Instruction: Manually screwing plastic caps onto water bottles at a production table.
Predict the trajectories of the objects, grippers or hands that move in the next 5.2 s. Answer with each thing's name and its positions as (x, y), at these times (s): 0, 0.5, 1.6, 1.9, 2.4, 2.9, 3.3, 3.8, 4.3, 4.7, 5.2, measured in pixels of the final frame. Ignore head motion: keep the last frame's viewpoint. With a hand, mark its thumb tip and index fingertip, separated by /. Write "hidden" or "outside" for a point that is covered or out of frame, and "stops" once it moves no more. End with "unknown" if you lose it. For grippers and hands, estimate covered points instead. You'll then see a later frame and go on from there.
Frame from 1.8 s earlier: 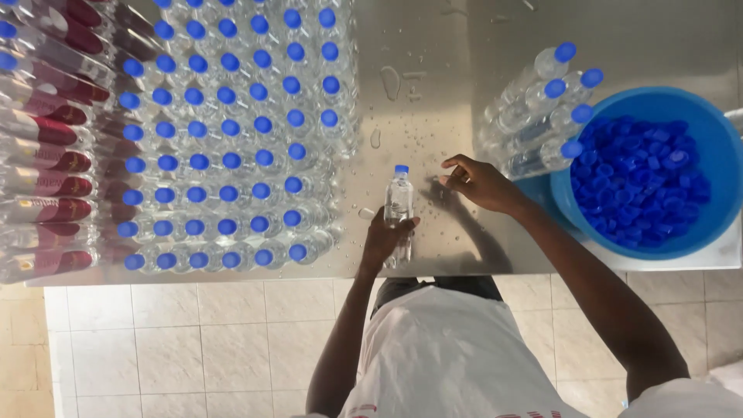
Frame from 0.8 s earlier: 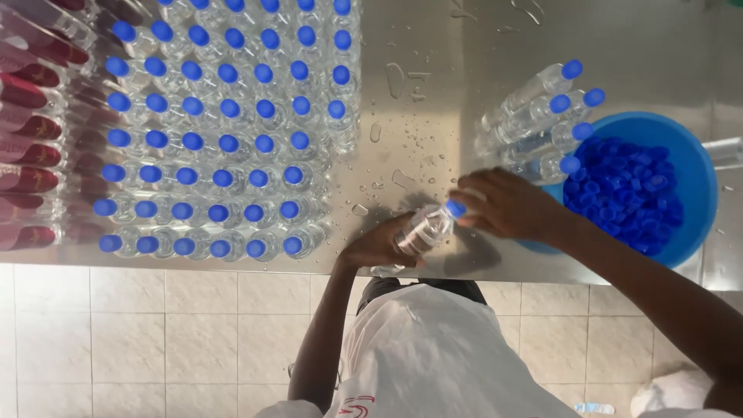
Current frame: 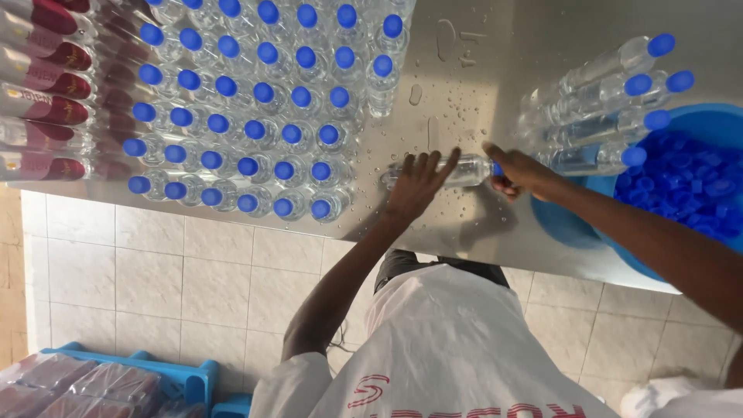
clear water bottle with blue cap: (447, 173) (378, 134) (376, 122) stops
clear water bottle with blue cap: (586, 161) (586, 161) (474, 195) (422, 184) (438, 195) (448, 241) (444, 207) (381, 184) (365, 157) stops
clear water bottle with blue cap: (583, 103) (583, 103) (583, 103) (583, 103) (583, 103) (583, 103) (583, 103) (583, 103) (583, 103) (567, 118) (440, 188)
left hand: (434, 180)/(456, 153) (393, 162)/(381, 147) (476, 226)/(466, 174) (437, 205)/(420, 179) (453, 222)/(439, 187) (433, 272)/(467, 242) (430, 221)/(463, 190) (400, 191)/(358, 172) (375, 189)/(372, 174) (443, 194)/(436, 173) (458, 208)/(439, 174)
right hand: (484, 152)/(488, 169) (382, 125)/(380, 106) (526, 173)/(520, 151) (482, 166)/(476, 149) (464, 164)/(454, 153) (486, 242)/(501, 211) (487, 201)/(503, 215) (381, 172)/(383, 156) (510, 115)/(508, 108) (581, 106)/(602, 98) (508, 156)/(506, 137)

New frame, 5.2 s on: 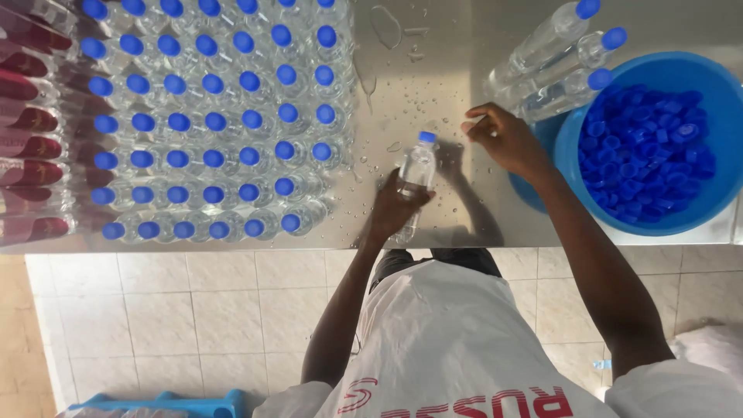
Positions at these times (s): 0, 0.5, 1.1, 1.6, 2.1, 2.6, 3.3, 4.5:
clear water bottle with blue cap: (414, 180) (398, 185) (412, 193) (429, 222) (449, 199) (429, 234) (404, 195) (331, 193)
clear water bottle with blue cap: (556, 98) (556, 98) (556, 98) (556, 98) (556, 98) (556, 98) (556, 98) (507, 134)
left hand: (434, 197)/(411, 167) (420, 192)/(397, 178) (429, 220)/(421, 179) (424, 249)/(442, 206) (439, 217)/(450, 173) (428, 265)/(445, 220) (407, 210)/(390, 177) (461, 205)/(443, 165)
right hand: (470, 137)/(464, 119) (438, 166)/(433, 154) (447, 161)/(426, 145) (466, 212)/(471, 189) (490, 158)/(524, 203) (470, 232)/(470, 201) (413, 187)/(413, 178) (520, 143)/(537, 125)

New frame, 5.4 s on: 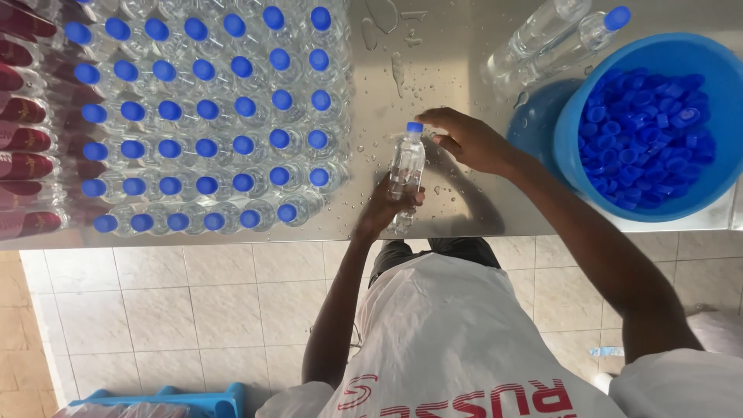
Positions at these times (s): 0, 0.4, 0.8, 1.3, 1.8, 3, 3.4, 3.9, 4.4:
clear water bottle with blue cap: (405, 172) (422, 200) (428, 190) (407, 203) (426, 208) (329, 211) stops
clear water bottle with blue cap: (535, 34) (535, 34) (535, 34) (535, 34) (535, 34) (540, 22) (517, 41) (427, 145) (429, 146)
left hand: (426, 197)/(413, 174) (419, 242)/(427, 209) (426, 234)/(432, 192) (399, 246)/(423, 215) (422, 240)/(419, 195) (395, 208)/(399, 200) (460, 160)/(445, 133) (448, 163)/(432, 145) (447, 178)/(432, 149)
right hand: (435, 139)/(418, 121) (450, 168)/(456, 160) (475, 160)/(486, 155) (461, 187)/(443, 154) (462, 174)/(478, 191) (540, 18)/outside (514, 47)/(529, 30) (480, 80)/(476, 66) (454, 108)/(435, 100)

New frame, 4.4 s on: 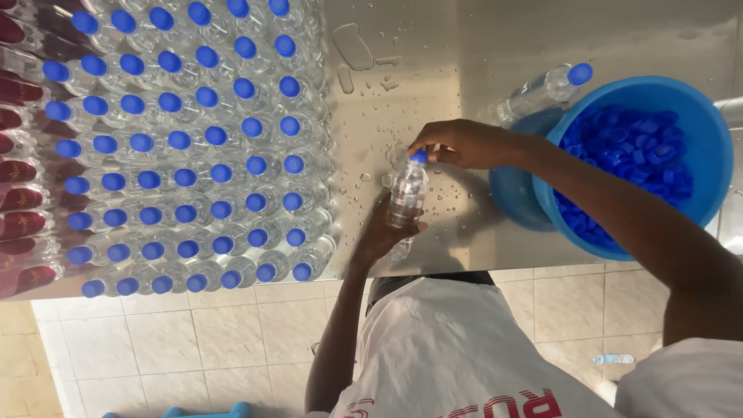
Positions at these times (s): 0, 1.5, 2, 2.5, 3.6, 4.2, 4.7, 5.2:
clear water bottle with blue cap: (407, 197) (359, 0) hidden hidden hidden hidden hidden hidden
clear water bottle with blue cap: (539, 94) (539, 94) (539, 94) (539, 94) (410, 194) (419, 211) (434, 210) (420, 240)
left hand: (428, 225)/(413, 193) (420, 155)/(368, 114) (416, 198)/(391, 166) (429, 203)/(411, 173) (431, 220)/(406, 186) (424, 252)/(428, 210) (428, 255)/(432, 203) (402, 277)/(436, 249)
right hand: (431, 159)/(412, 150) outside unknown

